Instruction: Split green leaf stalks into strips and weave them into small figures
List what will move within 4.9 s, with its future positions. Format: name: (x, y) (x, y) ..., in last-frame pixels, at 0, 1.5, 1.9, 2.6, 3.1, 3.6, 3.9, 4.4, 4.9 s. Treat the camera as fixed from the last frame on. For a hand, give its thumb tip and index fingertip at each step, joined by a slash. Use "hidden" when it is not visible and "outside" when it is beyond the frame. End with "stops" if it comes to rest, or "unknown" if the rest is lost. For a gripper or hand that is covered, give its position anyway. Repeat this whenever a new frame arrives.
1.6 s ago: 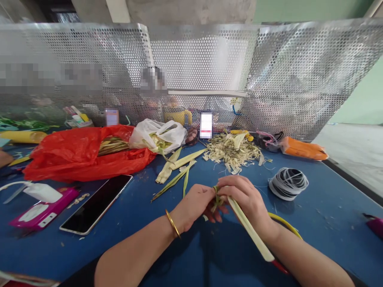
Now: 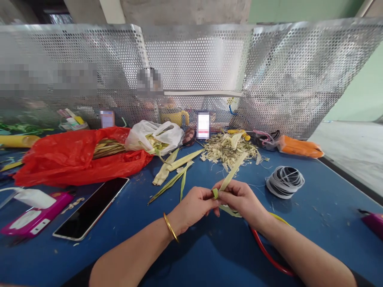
woven green leaf figure with trailing strips: (216, 195) (211, 186) (215, 189) (216, 187) (217, 189) (217, 190) (218, 194) (217, 195) (219, 203)
left hand: (224, 201)/(222, 211) (219, 188)/(221, 196) (223, 190)/(221, 202) (221, 191)/(221, 201) (224, 193)/(224, 201) (224, 196)/(222, 205) (228, 201)/(226, 208) (229, 201)/(226, 209) (232, 212)/(225, 224)
right hand: (216, 193)/(217, 194) (247, 165)/(239, 173) (228, 177)/(226, 187) (223, 183)/(223, 189) (221, 187)/(222, 193) (219, 188)/(221, 195) (218, 191)/(222, 197) (220, 192)/(219, 196) (222, 198)/(216, 201)

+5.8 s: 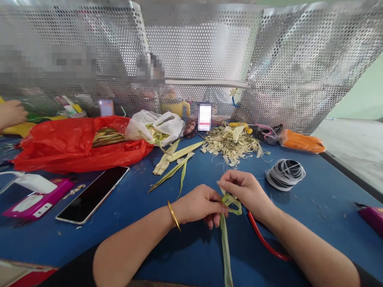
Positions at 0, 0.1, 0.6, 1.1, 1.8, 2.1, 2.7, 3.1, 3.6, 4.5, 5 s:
woven green leaf figure with trailing strips: (226, 201) (226, 202) (227, 208) (228, 212) (228, 211) (225, 198) (212, 178) (208, 176) (207, 173) (209, 171) (209, 175)
left hand: (233, 210)/(227, 218) (234, 213)/(228, 220) (232, 222)/(230, 230) (230, 226)/(230, 234) (234, 226)/(232, 232) (236, 209)/(232, 218) (225, 182)/(222, 193) (225, 181)/(217, 189) (220, 177)/(221, 179) (211, 166)/(218, 173) (220, 178)/(216, 180)
right hand: (217, 181)/(225, 190) (217, 180)/(225, 190) (215, 185)/(223, 194) (217, 177)/(223, 188) (240, 158)/(243, 170) (230, 163)/(231, 161) (224, 175)/(226, 182) (212, 199)/(210, 203) (217, 208)/(211, 215) (223, 181)/(223, 174) (221, 189)/(227, 197)

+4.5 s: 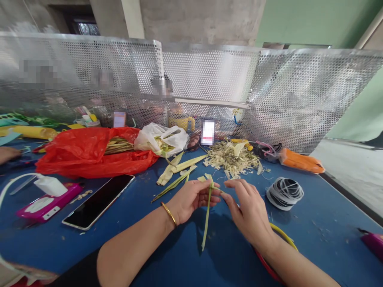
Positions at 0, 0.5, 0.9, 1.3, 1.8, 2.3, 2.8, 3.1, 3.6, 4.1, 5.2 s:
woven green leaf figure with trailing strips: (211, 184) (211, 189) (212, 189) (212, 191) (218, 198) (219, 200) (219, 202) (215, 196) (216, 194) (215, 193) (212, 193)
left hand: (212, 180)/(219, 187) (221, 192)/(217, 194) (220, 188)/(217, 196) (225, 193)/(218, 202) (228, 211)/(221, 222) (225, 214)/(217, 225) (228, 202)/(223, 224) (224, 198)/(218, 210) (221, 195)/(220, 199) (223, 200)/(223, 196) (223, 198)/(218, 205)
right hand: (224, 194)/(223, 188) (221, 203)/(227, 211) (226, 189)/(222, 190) (223, 193)/(223, 202) (217, 197)/(219, 202) (217, 197)/(221, 202) (223, 185)/(222, 197) (218, 194)/(221, 205) (215, 212)/(207, 209) (216, 217)/(215, 223) (224, 190)/(222, 191)

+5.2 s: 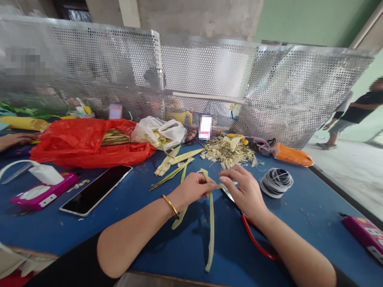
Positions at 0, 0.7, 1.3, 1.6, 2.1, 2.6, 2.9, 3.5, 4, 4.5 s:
woven green leaf figure with trailing strips: (209, 181) (216, 193) (206, 181) (204, 178) (204, 177) (205, 180) (206, 182) (209, 180) stops
left hand: (219, 185)/(214, 192) (225, 194)/(221, 204) (207, 174)/(214, 177) (205, 171)/(210, 171) (204, 172)/(210, 170) (205, 175)/(211, 175) (207, 178)/(213, 178) (208, 177)/(213, 178) (214, 183)/(220, 182) (217, 177)/(219, 179)
right hand: (220, 177)/(218, 179) (227, 171)/(228, 175) (213, 195)/(208, 195) (211, 193)/(207, 196) (210, 195)/(211, 197) (208, 201)/(204, 198) (204, 209)/(201, 206) (214, 189)/(213, 191) (219, 183)/(218, 183) (221, 179)/(221, 184)

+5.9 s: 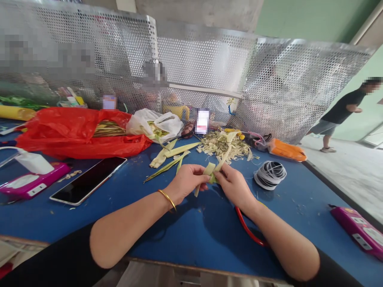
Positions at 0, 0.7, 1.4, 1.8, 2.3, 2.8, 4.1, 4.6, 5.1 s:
woven green leaf figure with trailing strips: (211, 171) (205, 167) (206, 168) (206, 169) (209, 172) (210, 171) (212, 175) (207, 170) (215, 185)
left hand: (215, 179)/(212, 177) (208, 171)/(206, 172) (209, 173)/(205, 170) (210, 173)/(204, 173) (214, 176)/(208, 177) (214, 175)/(207, 175) (215, 182)/(215, 180) (211, 174)/(209, 175) (216, 189)/(213, 195)
right hand: (216, 172)/(215, 176) (218, 165)/(218, 183) (228, 165)/(221, 160) (225, 159)/(223, 165) (230, 157)/(221, 163) (218, 168)/(215, 173) (212, 173)/(218, 179) (215, 173)/(215, 172) (212, 177)/(217, 182)

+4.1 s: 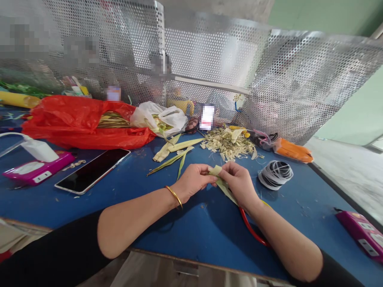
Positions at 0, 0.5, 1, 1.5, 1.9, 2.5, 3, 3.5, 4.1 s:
woven green leaf figure with trailing strips: (216, 171) (211, 166) (219, 182) (224, 188) (221, 191) (216, 172) (216, 173) (211, 167) (210, 165)
left hand: (219, 179)/(219, 177) (215, 171)/(213, 172) (220, 186)/(217, 192) (225, 196)/(216, 203) (229, 185)/(228, 203) (224, 180)/(224, 187) (224, 179)/(216, 188) (213, 171)/(210, 175) (221, 172)/(213, 174)
right hand: (216, 169)/(222, 176) (220, 170)/(220, 168) (216, 173)/(221, 179) (222, 163)/(219, 175) (232, 154)/(227, 161) (220, 165)/(218, 168) (228, 162)/(226, 162) (217, 181)/(208, 178) (210, 182)/(212, 189)

